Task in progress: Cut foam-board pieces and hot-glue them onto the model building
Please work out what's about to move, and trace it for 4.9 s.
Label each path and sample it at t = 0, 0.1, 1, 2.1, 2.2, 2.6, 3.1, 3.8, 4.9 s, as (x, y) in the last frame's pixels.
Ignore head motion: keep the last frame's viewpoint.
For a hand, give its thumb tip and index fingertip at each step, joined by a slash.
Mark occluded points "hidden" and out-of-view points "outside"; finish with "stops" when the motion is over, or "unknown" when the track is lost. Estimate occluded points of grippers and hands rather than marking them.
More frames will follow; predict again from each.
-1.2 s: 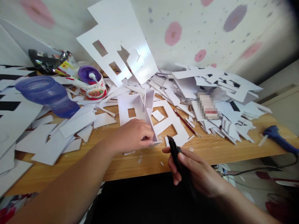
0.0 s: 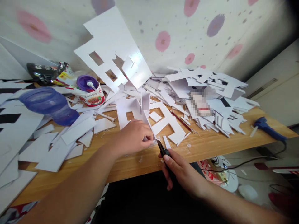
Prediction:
black utility knife: (167, 163) (168, 163) (180, 169) (177, 167) (176, 167) (177, 168) (174, 167) (172, 167) (202, 166)
small white foam-board piece: (151, 141) (151, 142) (163, 159) (163, 158) (162, 158) (163, 159) (162, 158) (160, 157) (181, 169)
left hand: (152, 140)/(150, 145) (153, 141)/(151, 144) (160, 160)/(159, 171) (159, 159)/(158, 169) (159, 159)/(158, 169) (160, 160)/(159, 169) (159, 159)/(158, 169) (156, 158)/(155, 164) (180, 163)/(174, 166)
right hand: (163, 154)/(160, 161) (163, 154)/(161, 162) (178, 172)/(180, 174) (174, 171)/(178, 173) (174, 171)/(178, 174) (175, 172)/(178, 174) (170, 170)/(173, 171) (169, 170)/(172, 173) (185, 157)/(178, 156)

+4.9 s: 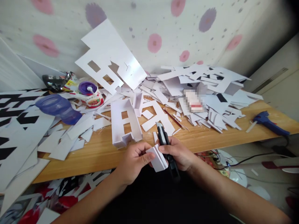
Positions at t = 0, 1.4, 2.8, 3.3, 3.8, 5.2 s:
black utility knife: (168, 154) (153, 143) (187, 128) stops
blue hot glue gun: (268, 123) hidden (266, 119) (251, 116) (229, 110) (181, 131)
small white foam-board piece: (157, 159) (134, 147) hidden (113, 137) (131, 133) (138, 135)
left hand: (155, 154)/(154, 157) (131, 150)/(135, 145) unknown
right hand: (158, 148)/(157, 149) (148, 150)/(155, 148) (268, 120)/(273, 119) unknown

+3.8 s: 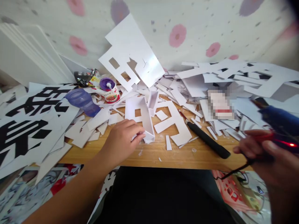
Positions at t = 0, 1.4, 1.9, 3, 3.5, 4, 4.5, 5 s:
blue hot glue gun: (283, 123) (200, 141) (202, 141) (202, 141) (202, 142) (202, 142) (201, 142) (186, 161)
small white foam-board piece: (143, 133) (149, 136) (150, 136) (150, 135) (148, 135) (148, 134) (148, 132) (147, 139)
left hand: (143, 131)/(143, 134) (152, 135)/(147, 139) (151, 134)/(147, 140) (152, 134)/(149, 138) (148, 134)/(146, 137) (149, 134)/(145, 138) (143, 129)/(142, 132) (144, 140)/(146, 141)
right hand: (263, 138)/(253, 135) (189, 151)/(183, 145) (191, 152)/(183, 145) (192, 153)/(183, 146) (191, 153)/(183, 146) (191, 153)/(182, 146) (192, 155)/(182, 146) (173, 170)/(170, 168)

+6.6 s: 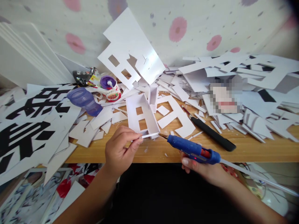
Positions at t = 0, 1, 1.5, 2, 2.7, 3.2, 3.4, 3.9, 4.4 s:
small white foam-board piece: (149, 136) (145, 136) (145, 137) (142, 137) (142, 140) (139, 135) (142, 135) (140, 134) (140, 131)
left hand: (139, 139)/(142, 137) (134, 139)/(136, 139) (135, 140)/(135, 144) (133, 140)/(132, 145) (133, 140)/(133, 144) (132, 138)/(129, 143) (134, 139)/(132, 144) (132, 138)/(130, 144) (135, 137)/(131, 148)
right hand: (181, 160)/(183, 159) (180, 159)/(181, 159) (182, 157)/(182, 164) (178, 158)/(182, 164) (179, 160)/(182, 160) (181, 163)/(183, 165) (182, 161)/(185, 166) (181, 161)/(183, 162) (173, 156)/(179, 160)

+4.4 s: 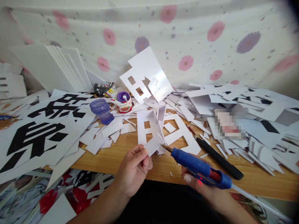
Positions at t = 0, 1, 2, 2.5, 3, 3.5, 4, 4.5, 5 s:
blue hot glue gun: (199, 168) (188, 178) (202, 171) (214, 166) (217, 167) stops
small white foam-board piece: (153, 145) (154, 143) (152, 147) (156, 144) (163, 145) (163, 146) (163, 148) stops
left hand: (149, 150)/(143, 160) (149, 149)/(143, 162) (147, 151)/(141, 160) (153, 139)/(152, 141) (161, 142)/(161, 144) (160, 145)/(161, 148) (162, 146)/(163, 150) (166, 145)/(164, 148) (167, 148)/(164, 150)
right hand: (182, 174)/(187, 180) (174, 179)/(182, 184) (185, 169)/(192, 178) (199, 167)/(196, 166) (202, 170)/(197, 167) stops

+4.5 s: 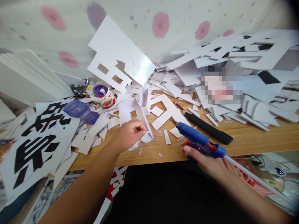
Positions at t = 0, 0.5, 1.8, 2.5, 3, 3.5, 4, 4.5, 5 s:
blue hot glue gun: (199, 141) (199, 141) (195, 140) (175, 131) (169, 129) (169, 128) (169, 128) (169, 129) (172, 129)
small white foam-board piece: (144, 134) (145, 136) (145, 137) (145, 138) (145, 139) (146, 140) (146, 140) (146, 140) (143, 139)
left hand: (146, 131)/(145, 134) (147, 134)/(146, 136) (148, 135)/(146, 139) (148, 136)/(146, 140) (146, 138)/(145, 142) (146, 137)/(146, 141) (148, 138)/(145, 142) (147, 138)/(145, 142) (133, 130)/(134, 129)
right hand: (183, 146)/(183, 144) (183, 146)/(183, 144) (181, 146)/(181, 146) (166, 137)/(164, 143) (160, 131)/(160, 139) (162, 130)/(160, 138) (162, 130)/(160, 139) (161, 131)/(159, 139) (163, 133)/(162, 138)

